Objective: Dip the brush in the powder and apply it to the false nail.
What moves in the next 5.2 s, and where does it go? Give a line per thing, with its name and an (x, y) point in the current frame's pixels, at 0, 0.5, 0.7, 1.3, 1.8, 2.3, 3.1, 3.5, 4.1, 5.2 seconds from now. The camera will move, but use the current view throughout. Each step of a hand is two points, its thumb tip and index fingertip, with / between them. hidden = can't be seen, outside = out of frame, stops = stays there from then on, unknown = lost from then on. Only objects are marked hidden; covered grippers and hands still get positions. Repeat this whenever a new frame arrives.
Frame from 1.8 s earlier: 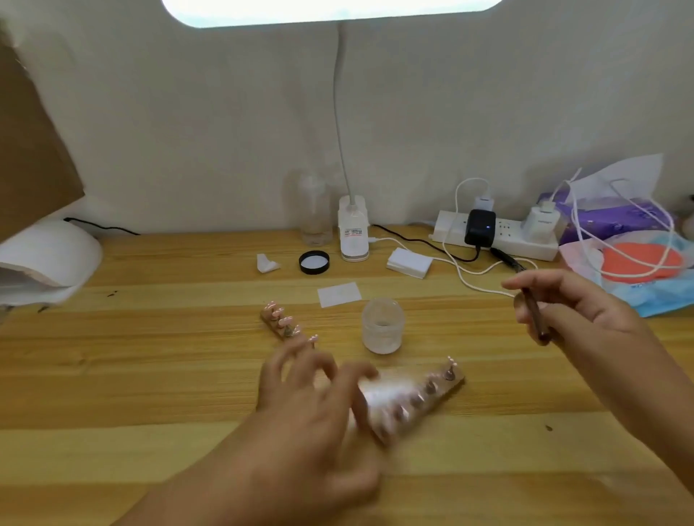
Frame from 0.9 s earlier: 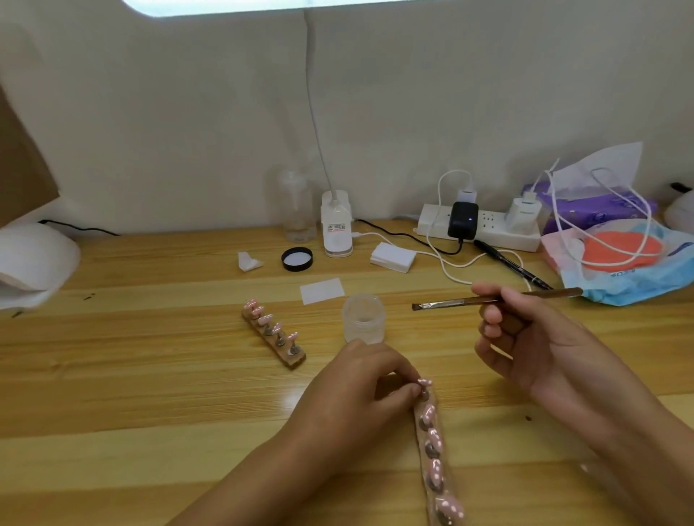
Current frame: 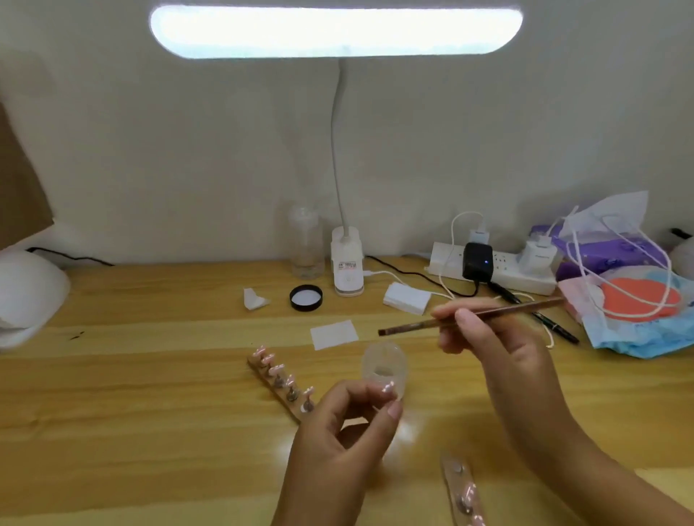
brown-handled nail brush: (473, 316) (509, 327) (494, 347) (464, 359) (510, 338) (494, 331) (515, 290) (578, 374) (568, 389) (571, 386)
small frosted jar: (384, 367) (384, 367) (394, 365) (401, 365) (397, 363) (393, 361) stops
pink false nail on metal stand: (387, 393) (389, 384) (382, 387) (383, 385) (389, 386) (388, 385) (427, 408) (436, 408) (456, 429) (449, 427)
left hand: (407, 414)/(399, 400) (407, 407)/(407, 406) (397, 387)/(397, 402) (397, 399)/(395, 400) (398, 400)/(403, 395) (400, 399)/(403, 390) (446, 429)/(443, 414) (451, 437)/(440, 422) (459, 448)/(457, 436) (462, 456)/(451, 435)
right hand: (459, 309)/(434, 314) (492, 326)/(468, 321) (465, 345)/(448, 342) (442, 365)/(421, 367) (498, 335)/(482, 339) (487, 324)/(467, 325) (509, 281)/(493, 292) (566, 361)/(547, 373) (566, 388)/(521, 390) (572, 389)/(522, 384)

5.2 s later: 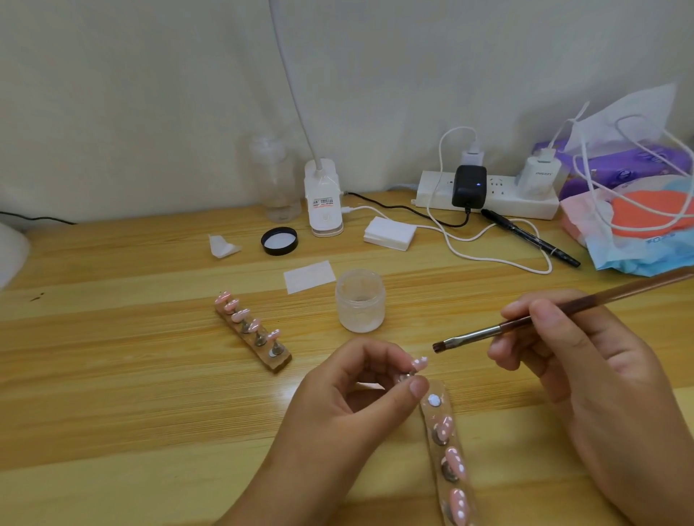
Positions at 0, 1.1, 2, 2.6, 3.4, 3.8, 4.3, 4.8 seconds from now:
brown-handled nail brush: (566, 309) (557, 308) (537, 318) (546, 307) (561, 308) (572, 308) (546, 283) (336, 200)
pink false nail on metal stand: (419, 365) (430, 370) (419, 366) (424, 365) (433, 385) stops
pink false nail on metal stand: (442, 431) (442, 431) (442, 431) (442, 431) (442, 431) (448, 430) (391, 372) (384, 353)
left hand: (431, 397)/(423, 375) (432, 393)/(428, 384) (431, 395)/(423, 384) (428, 393)/(423, 382) (441, 395)/(443, 382) (451, 436)/(460, 408) (424, 403)/(414, 397) (419, 375)/(413, 380)
right hand: (566, 311)/(507, 313) (517, 319)/(505, 318) (542, 336)/(494, 323) (533, 316)/(510, 318) (542, 307)/(533, 327) (547, 316)/(511, 302) (554, 270)/(518, 292) (323, 208)/(310, 223)

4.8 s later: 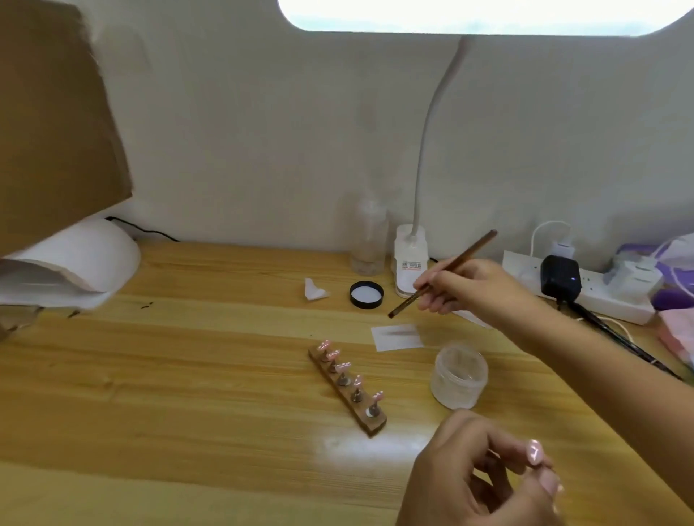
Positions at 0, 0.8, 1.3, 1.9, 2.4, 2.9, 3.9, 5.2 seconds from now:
brown-handled nail brush: (444, 273) (430, 266) (437, 292) (436, 283) (530, 272) (470, 318) (590, 359) (617, 379)
pink false nail on metal stand: (535, 453) (501, 425) (499, 424) (500, 425) (494, 418) (495, 417) (503, 419) (511, 423)
left hand: (573, 487)/(572, 492) (523, 446)/(532, 455) (522, 445)/(529, 450) (524, 443)/(533, 451) (515, 436)/(525, 439) (522, 436)/(531, 439) (533, 453)/(529, 438) (536, 460)/(531, 436)
right hand: (428, 278)/(415, 289) (413, 277)/(417, 289) (420, 309)/(410, 315) (417, 288)/(424, 304) (504, 269)/(494, 286) (443, 328)/(452, 330) (572, 346)/(549, 346) (595, 362)/(558, 352)

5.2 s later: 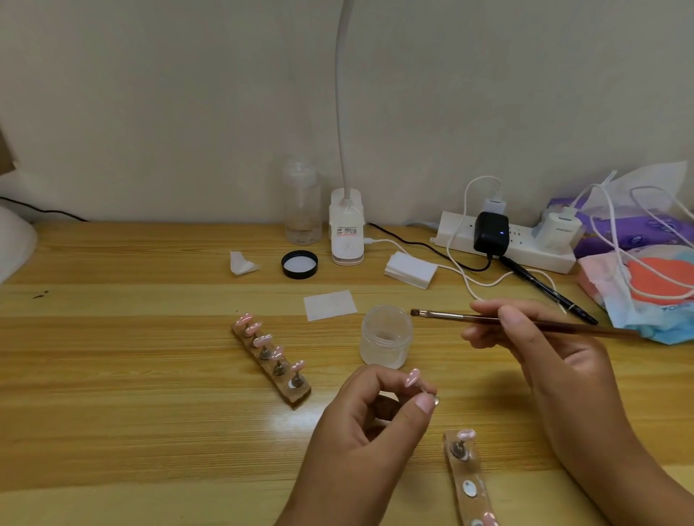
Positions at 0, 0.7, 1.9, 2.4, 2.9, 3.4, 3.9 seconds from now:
brown-handled nail brush: (526, 323) (511, 342) (647, 398) (642, 431) (638, 466) hidden hidden
pink false nail on metal stand: (413, 379) (413, 380) (445, 394) (449, 398) (455, 406) hidden hidden
left hand: (438, 413)/(442, 389) (439, 415)/(440, 389) (454, 430)/(451, 402) (455, 424)/(461, 412) (455, 429)/(461, 417) unknown
right hand: (507, 308)/(474, 303) (483, 325)/(458, 321) (670, 467)/(565, 372) unknown

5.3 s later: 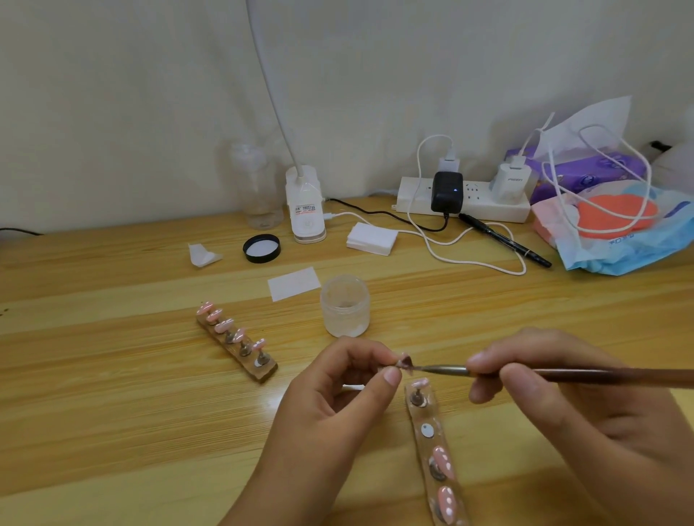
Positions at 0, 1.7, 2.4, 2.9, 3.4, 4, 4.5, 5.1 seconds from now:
brown-handled nail brush: hidden hidden (556, 338) (553, 338) hidden hidden hidden (587, 320)
pink false nail on metal stand: hidden hidden (411, 375) (413, 385) hidden hidden hidden (431, 415)

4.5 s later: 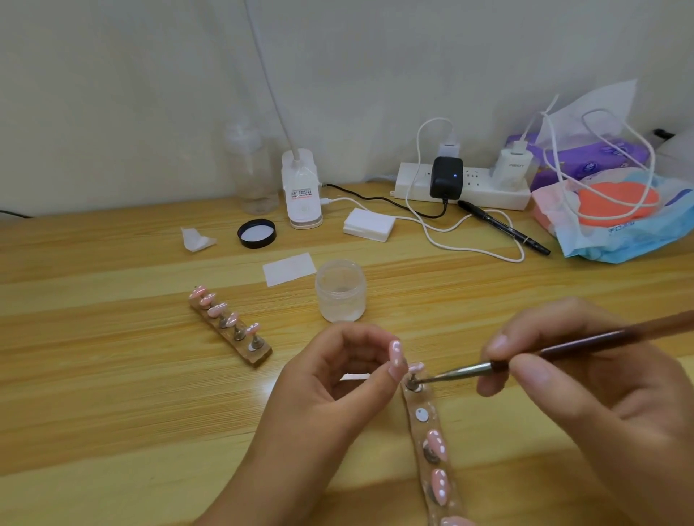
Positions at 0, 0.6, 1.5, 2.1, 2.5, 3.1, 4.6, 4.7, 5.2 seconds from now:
brown-handled nail brush: hidden (587, 303) (566, 296) (529, 296) (508, 334) (478, 351) hidden hidden (555, 268)
small frosted jar: (342, 291) (342, 291) (342, 291) (342, 291) (358, 296) (397, 327) hidden hidden (357, 301)
pink false nail on metal stand: (435, 446) (435, 446) (354, 343) (319, 298) (329, 294) (355, 328) hidden hidden (365, 324)

